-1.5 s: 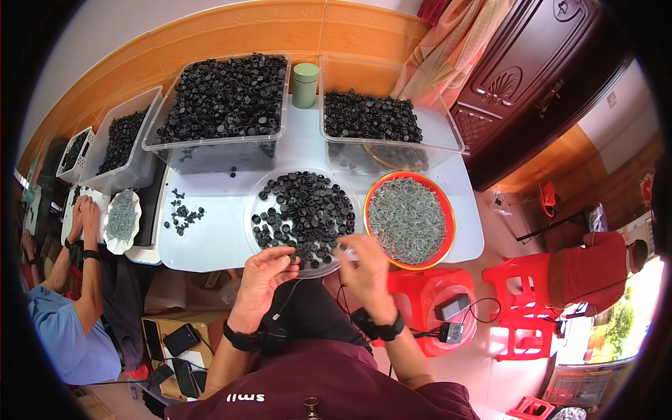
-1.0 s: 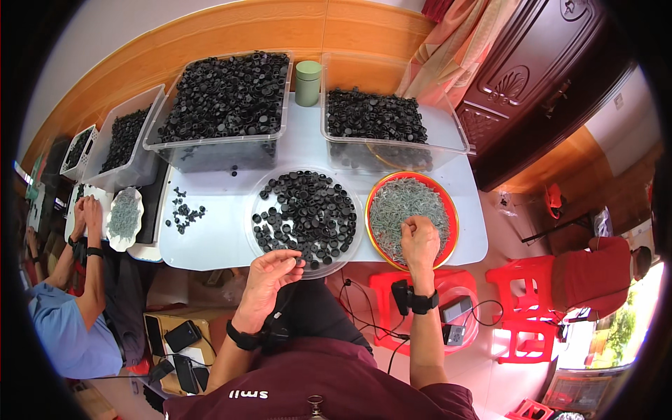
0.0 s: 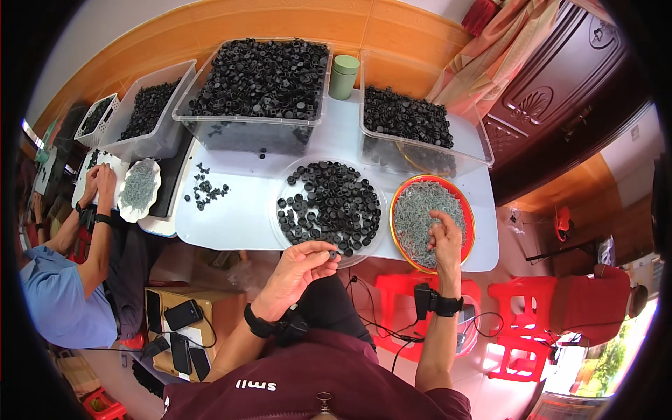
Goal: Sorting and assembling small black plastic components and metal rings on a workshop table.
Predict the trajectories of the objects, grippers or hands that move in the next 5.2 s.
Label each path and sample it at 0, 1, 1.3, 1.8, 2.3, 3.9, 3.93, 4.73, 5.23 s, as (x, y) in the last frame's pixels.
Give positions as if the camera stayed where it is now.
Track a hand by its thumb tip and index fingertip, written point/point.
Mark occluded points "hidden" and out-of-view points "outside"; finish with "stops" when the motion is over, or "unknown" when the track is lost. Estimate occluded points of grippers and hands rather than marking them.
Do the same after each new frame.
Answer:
left hand: (324, 253)/(334, 248) (420, 222)/(419, 223) (423, 223)/(419, 225) (427, 222)/(424, 225) (424, 226)/(423, 226) (417, 224)/(419, 228) (417, 224)/(419, 228) (419, 220)/(414, 224) (419, 225)/(415, 229)
right hand: (434, 228)/(428, 215) (426, 228)/(426, 216) (426, 227)/(425, 217) (428, 228)/(431, 218) (429, 232)/(435, 222) (422, 234)/(427, 226) (421, 234)/(427, 226) (421, 231)/(427, 222) (423, 231)/(414, 243)

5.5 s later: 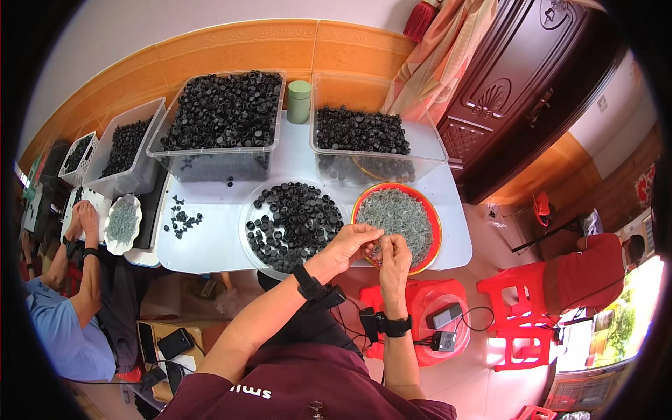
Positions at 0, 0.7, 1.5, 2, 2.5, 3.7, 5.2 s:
small metal spring ring: (383, 235) (380, 237) (377, 239) (379, 239) (378, 240) (377, 242) (368, 250)
left hand: (380, 230)/(377, 236) (377, 230)/(376, 236) (372, 231)/(373, 236) (373, 234)/(377, 239) (374, 233)/(376, 238) (372, 235)/(376, 242) (371, 241)/(370, 244)
right hand: (385, 237)/(381, 245) (382, 243)/(381, 244) (381, 243)/(378, 246) (383, 243)/(380, 246) (382, 246)/(383, 247) (382, 245)/(371, 253) (368, 253)/(367, 256)

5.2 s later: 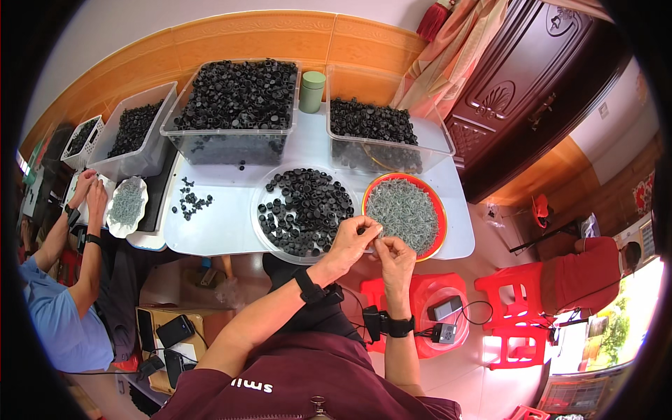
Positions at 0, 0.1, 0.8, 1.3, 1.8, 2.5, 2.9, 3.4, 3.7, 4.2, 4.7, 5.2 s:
small metal spring ring: (378, 236) (379, 236) (377, 234) (372, 238) (373, 239) (374, 239) (391, 238) (355, 255) (334, 277) (321, 286) (330, 277) (321, 277)
left hand: (381, 227)/(380, 230) (381, 227)/(379, 231) (378, 226)/(383, 229) (381, 228)/(376, 231) (383, 229)/(376, 233) (378, 229)/(380, 230) (394, 210)/(396, 207) (354, 252)/(356, 251) (329, 277)/(328, 283) (322, 289)/(324, 293) (306, 260)/(326, 271) (304, 267)/(324, 262)
right hand: (378, 239)/(376, 242) (378, 240)/(378, 243) (376, 238)/(373, 240) (373, 241)/(376, 241) (373, 239)/(375, 239) (374, 241)/(376, 242) (391, 238)/(394, 238) (352, 255)/(356, 256) (339, 274)/(335, 266) (324, 290)/(320, 282) (334, 276)/(336, 272) (325, 277)/(325, 273)

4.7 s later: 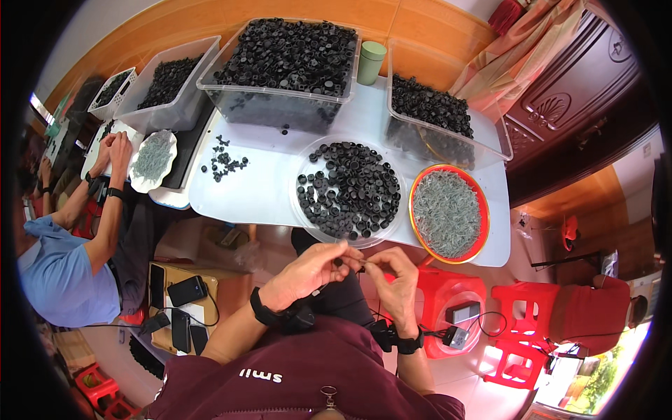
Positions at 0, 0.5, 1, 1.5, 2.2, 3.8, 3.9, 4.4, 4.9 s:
small black plastic cap: (338, 261) (343, 258) (346, 257) (347, 259) (348, 260) (381, 250) (381, 250) (359, 246) (356, 247)
small metal spring ring: (363, 265) (355, 264) (351, 260) (349, 261) hidden hidden hidden hidden hidden
small black plastic disc piece: hidden hidden hidden hidden hidden (357, 224) (358, 227) (353, 244) (352, 245)
left hand: (341, 243)/(360, 257) (339, 251)/(360, 248) (342, 252)/(361, 248) (347, 254)/(362, 248) (347, 250)/(363, 245) (355, 227)/(362, 219) (354, 229)/(361, 222) (342, 240)/(355, 232) (343, 243)/(355, 235)
right hand: (368, 264)/(371, 261) (359, 265)/(360, 261) (357, 261)/(359, 258) (356, 265)/(358, 261) (355, 267)/(357, 262) (376, 259)/(382, 247) (376, 257)/(382, 245) (365, 254)/(365, 240) (361, 252)/(361, 241)

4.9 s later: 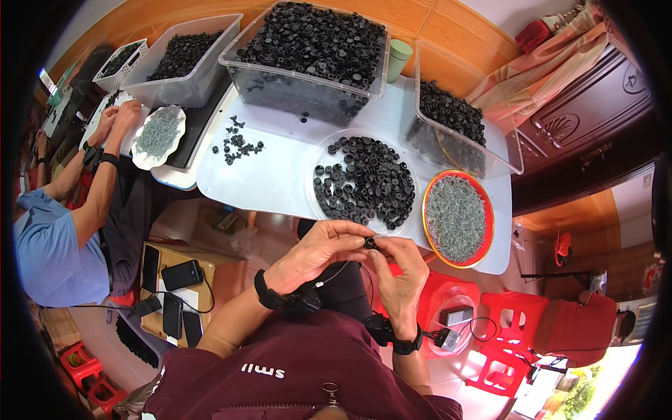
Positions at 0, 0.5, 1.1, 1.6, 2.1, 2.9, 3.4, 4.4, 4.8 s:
small black plastic cap: (373, 245) (374, 247) (377, 253) (379, 255) (376, 256) (379, 261) (384, 258) (381, 267) (374, 261)
small black plastic disc piece: (369, 243) (372, 245) (375, 251) (377, 253) (375, 254) (379, 259) (383, 256) (380, 265) (372, 260)
left hand: (360, 240)/(371, 232) (365, 245)/(375, 235) (368, 255)/(379, 240) (368, 257)/(379, 245) (368, 255)/(381, 245) (374, 261)/(387, 252) (376, 259)/(385, 248) (373, 271)/(383, 261) (372, 270)/(376, 256)
right hand: (377, 250)/(380, 239) (377, 252)/(382, 243) (378, 260)/(387, 256) (380, 261)/(389, 258) (378, 263)/(386, 259) (377, 266)/(383, 261) (383, 265)/(393, 261) (379, 272)/(390, 269) (375, 267)/(383, 261)

